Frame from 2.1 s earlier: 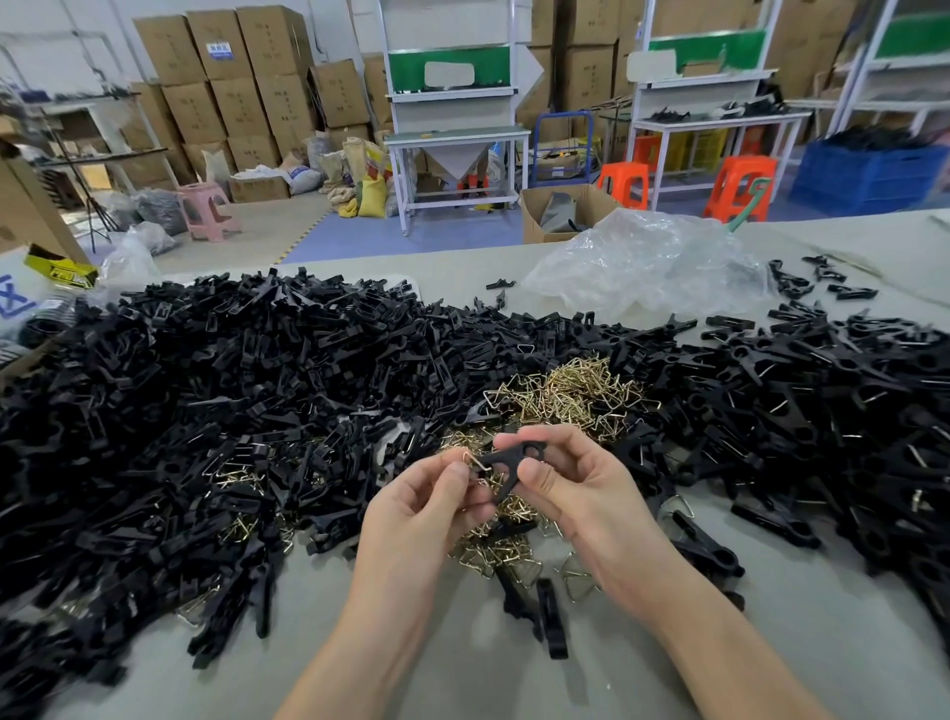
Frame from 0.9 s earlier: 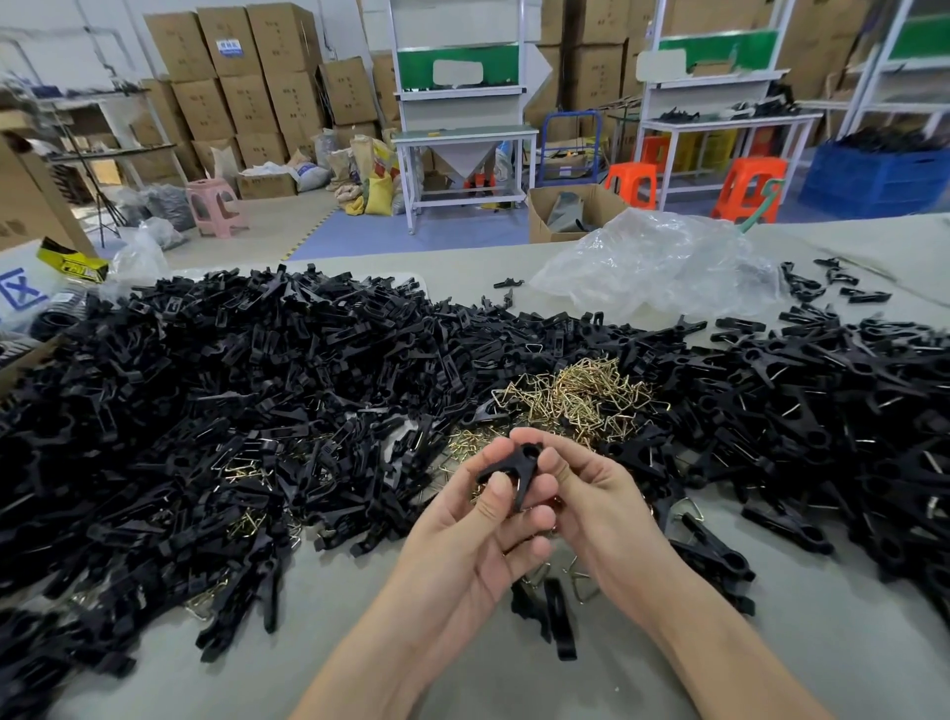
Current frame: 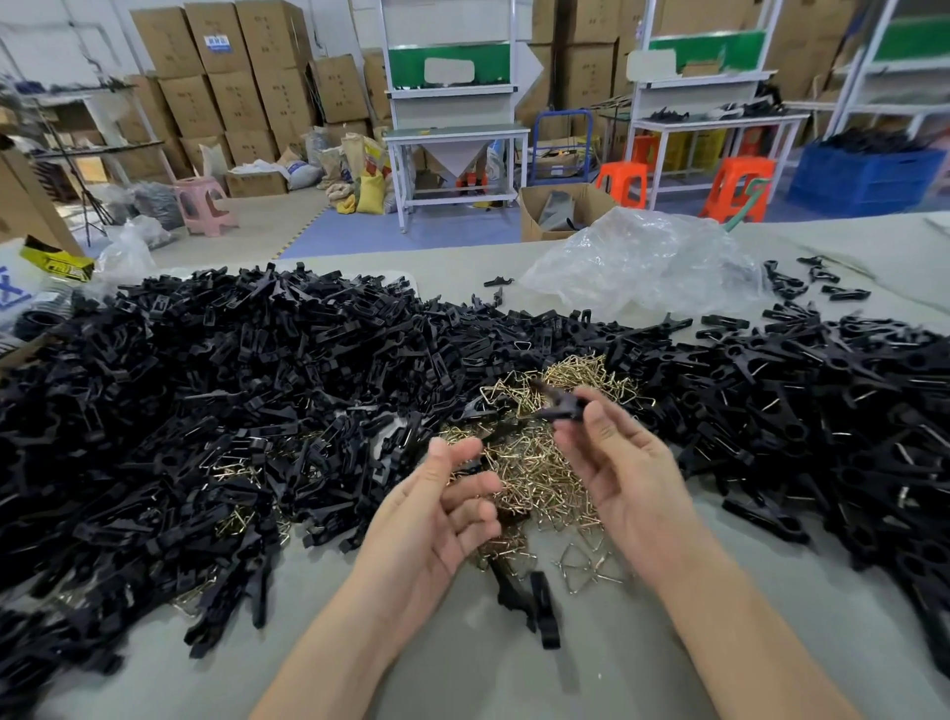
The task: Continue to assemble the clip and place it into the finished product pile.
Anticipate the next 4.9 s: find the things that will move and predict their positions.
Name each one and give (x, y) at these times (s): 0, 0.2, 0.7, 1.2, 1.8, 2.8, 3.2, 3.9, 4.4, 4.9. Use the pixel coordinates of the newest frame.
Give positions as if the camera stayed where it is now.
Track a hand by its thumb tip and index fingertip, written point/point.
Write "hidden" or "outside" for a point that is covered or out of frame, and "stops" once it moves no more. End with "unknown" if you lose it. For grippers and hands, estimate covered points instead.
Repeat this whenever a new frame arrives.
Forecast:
black plastic clip: (561, 407) (781, 279) hidden hidden hidden hidden hidden hidden hidden hidden
black plastic clip half: hidden hidden hidden hidden (476, 428) (519, 443) (502, 443) (487, 457) (482, 463) (479, 470)
black plastic clip half: hidden hidden hidden hidden (450, 451) (479, 444) (496, 474) (476, 473) (471, 479) (471, 484)
left hand: (448, 445)/(491, 447) (439, 441)/(485, 457) (426, 468)/(438, 440) (452, 414)/(462, 374) (476, 450)/(487, 475) (467, 460)/(485, 430) (478, 474)/(497, 461) (454, 470)/(443, 419) (451, 471)/(436, 408) (451, 470)/(438, 403)
right hand: (581, 424)/(567, 405) (819, 291)/(763, 283) (525, 440)/(504, 414) (529, 449)/(502, 423) (495, 452)/(482, 414) (509, 451)/(495, 418) (510, 448)/(484, 431) (491, 468)/(474, 443) (489, 473)/(479, 449) (486, 481)/(472, 459)

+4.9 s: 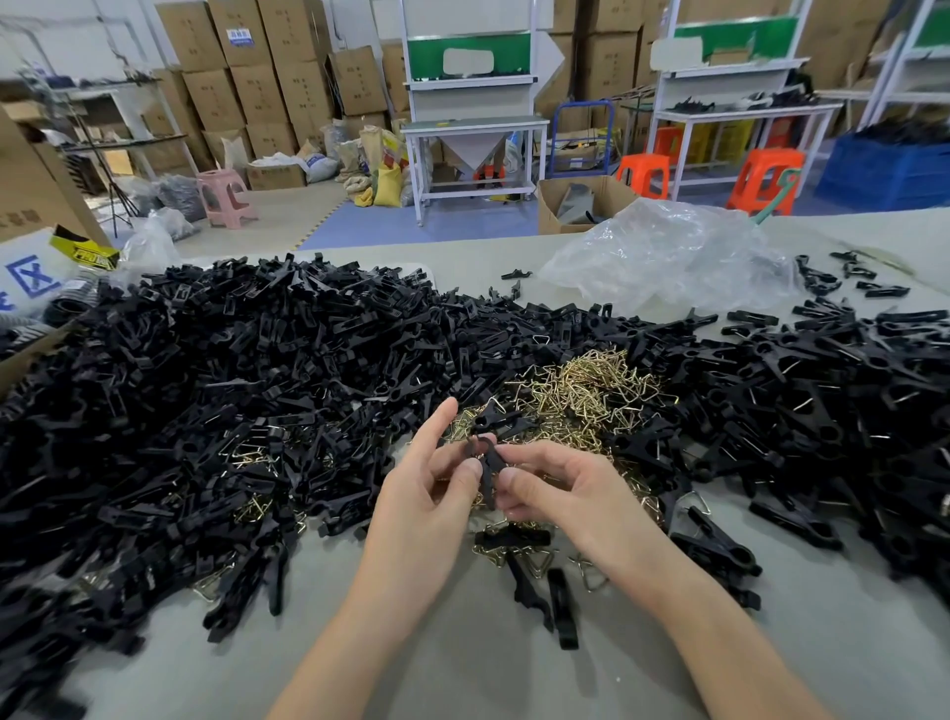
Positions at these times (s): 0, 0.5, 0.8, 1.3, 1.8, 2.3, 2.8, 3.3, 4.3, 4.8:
black plastic clip half: (496, 465) (498, 460) (494, 463) (502, 474) (558, 427) (554, 428) (553, 427) (552, 427) (533, 435) (500, 458)
black plastic clip half: (487, 478) (480, 472) (484, 469) (493, 474) (555, 415) (551, 418) (550, 417) (549, 416) (528, 425) (497, 447)
brass wire spring: hidden hidden hidden hidden hidden hidden hidden hidden (409, 464) (476, 454)
left hand: (467, 463)/(454, 395) (466, 466)/(458, 400) (472, 462)/(460, 399) (485, 461)/(485, 434) (403, 438)/(435, 481) (433, 456)/(435, 505) (485, 490)/(468, 476) (491, 498)/(487, 485) (439, 436)/(443, 442) (460, 448)/(468, 453)
right hand: (502, 476)/(489, 452) (504, 474)/(493, 453) (495, 475)/(485, 459) (490, 482)/(482, 429) (564, 421)/(552, 403) (557, 424)/(548, 406) (556, 421)/(548, 402) (555, 421)/(548, 404) (534, 441)/(528, 413) (491, 472)/(500, 432)

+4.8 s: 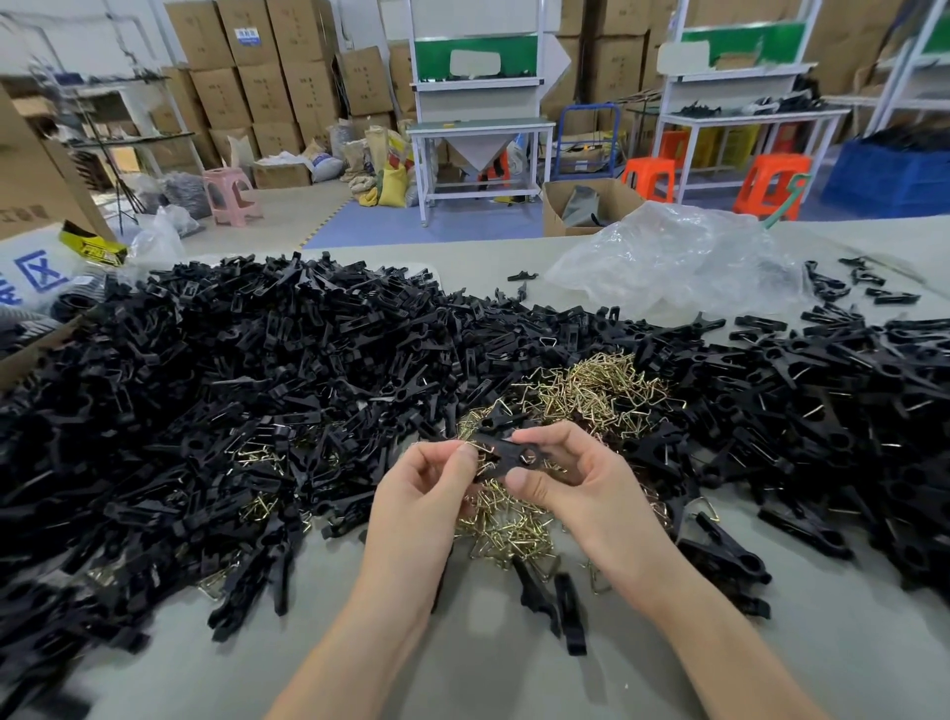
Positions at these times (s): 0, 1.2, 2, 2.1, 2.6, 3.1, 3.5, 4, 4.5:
black plastic clip half: (509, 460) (486, 506) (485, 536) (488, 537) (726, 366) hidden hidden hidden hidden
black plastic clip half: (506, 450) (483, 503) (485, 533) (488, 534) (726, 363) hidden hidden hidden hidden
black plastic clip half: hidden hidden hidden hidden hidden hidden hidden (369, 399) (521, 430)
left hand: (469, 449)/(476, 455) (452, 420)/(509, 428) (479, 424)/(521, 499) (481, 426)/(524, 503) (462, 447)/(480, 440) (377, 467)/(350, 442) (388, 447)/(374, 426) (368, 416)/(369, 387) (510, 471)/(522, 429)
right hand: (501, 474)/(510, 435) (456, 518)/(446, 486) (463, 557)/(475, 529) (465, 555)/(479, 529) (782, 327)/(740, 330) (564, 427)/(549, 399) (546, 456)/(525, 429) (552, 446)/(531, 419) (509, 449)/(470, 454)

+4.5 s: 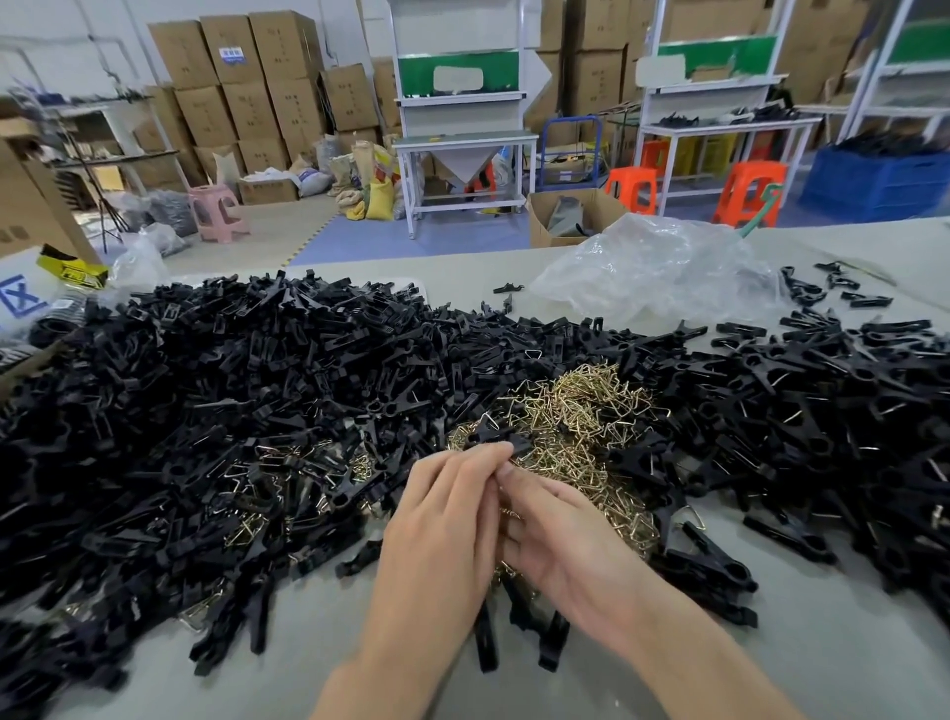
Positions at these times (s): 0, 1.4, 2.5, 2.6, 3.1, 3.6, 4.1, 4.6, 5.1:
black plastic clip half: (505, 447) (526, 461) (509, 462) (511, 459) (511, 458) (515, 455) (513, 465) (541, 447) (517, 460)
black plastic clip half: hidden (402, 427) (486, 449) (487, 449) (487, 450) (490, 450) (503, 474) (541, 450) (514, 454)
left hand: (495, 488)/(506, 445) (395, 442)/(397, 414) (475, 477)/(481, 460) (479, 475)/(481, 460) (484, 480)/(486, 463) (488, 481)/(490, 467) (484, 488)/(509, 465) (479, 521)/(473, 499) (439, 466)/(449, 458)
right hand: (493, 467)/(455, 472) (523, 472)/(505, 437) (503, 475)/(499, 435) (506, 473)/(504, 434) (508, 470)/(505, 433) (510, 471)/(509, 437) (500, 474)/(498, 457) (530, 462)/(511, 429) (507, 478)/(512, 423)

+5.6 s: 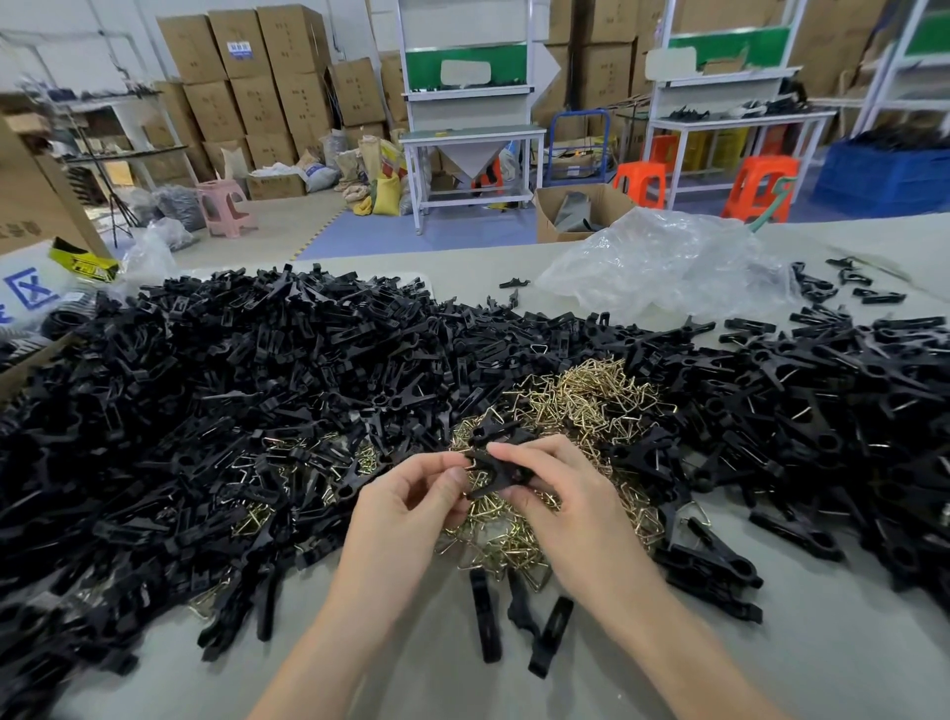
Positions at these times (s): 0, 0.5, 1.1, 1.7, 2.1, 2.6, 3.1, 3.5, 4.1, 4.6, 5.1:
black plastic clip half: (497, 471) (489, 491) (487, 504) (485, 483) (480, 480) (465, 512) (486, 545) (483, 549) (481, 506) (648, 326) hidden
black plastic clip half: (494, 465) (486, 485) (484, 498) (482, 477) (477, 472) (465, 512) (486, 545) (483, 549) (481, 506) (648, 326) hidden
brass wire spring: (472, 478) (462, 502) (461, 514) (457, 495) (459, 484) hidden hidden hidden hidden hidden hidden
left hand: (460, 473)/(473, 463) (454, 493)/(452, 452) (453, 500)/(450, 453) (447, 486)/(446, 444) (454, 484)/(452, 442) (458, 498)/(493, 476) (480, 453)/(526, 478) (471, 445)/(530, 482) (451, 444)/(508, 465) (423, 475)/(441, 447) (367, 453)/(393, 438)
right hand: (502, 490)/(483, 442) (498, 503)/(480, 470) (496, 510)/(479, 483) (493, 499)/(492, 447) (487, 494)/(493, 446) (443, 528)/(445, 491) (440, 551)/(447, 538) (448, 556)/(459, 548) (457, 518)/(458, 490) (676, 347)/(649, 340) (602, 409)/(581, 392)

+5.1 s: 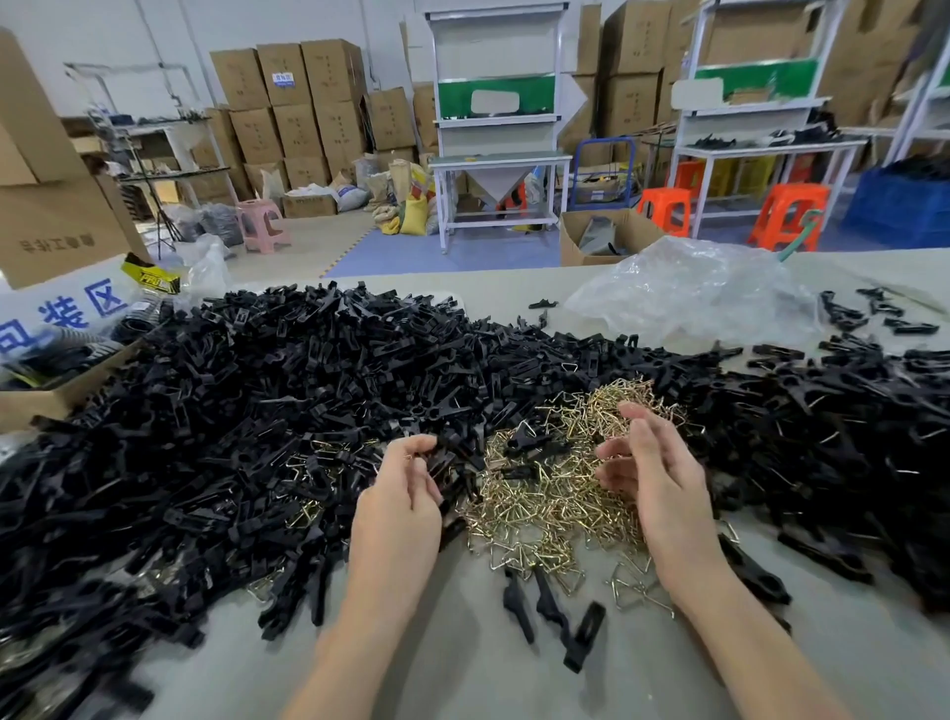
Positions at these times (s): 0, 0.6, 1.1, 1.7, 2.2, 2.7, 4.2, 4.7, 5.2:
black plastic clip half: hidden hidden hidden (560, 442) (596, 433) (564, 436) (545, 447) (573, 440) (573, 442)
black plastic clip half: hidden hidden hidden hidden (495, 471) (514, 455) (539, 458) (564, 449) (563, 451)
left hand: (414, 458)/(438, 444) (447, 436)/(434, 408) (402, 400)/(414, 383) (539, 459)/(550, 421) (519, 458)/(527, 458) (527, 463)/(545, 448) (523, 479)/(538, 441) (533, 501)/(533, 481) (503, 466)/(521, 456)
right hand: (635, 425)/(614, 409) (610, 435)/(593, 419) (598, 445)/(574, 423) (556, 461)/(529, 453) (576, 442)/(574, 452) (563, 456)/(548, 443) (542, 480)/(555, 457) (565, 462)/(574, 430) (565, 465)/(570, 431)

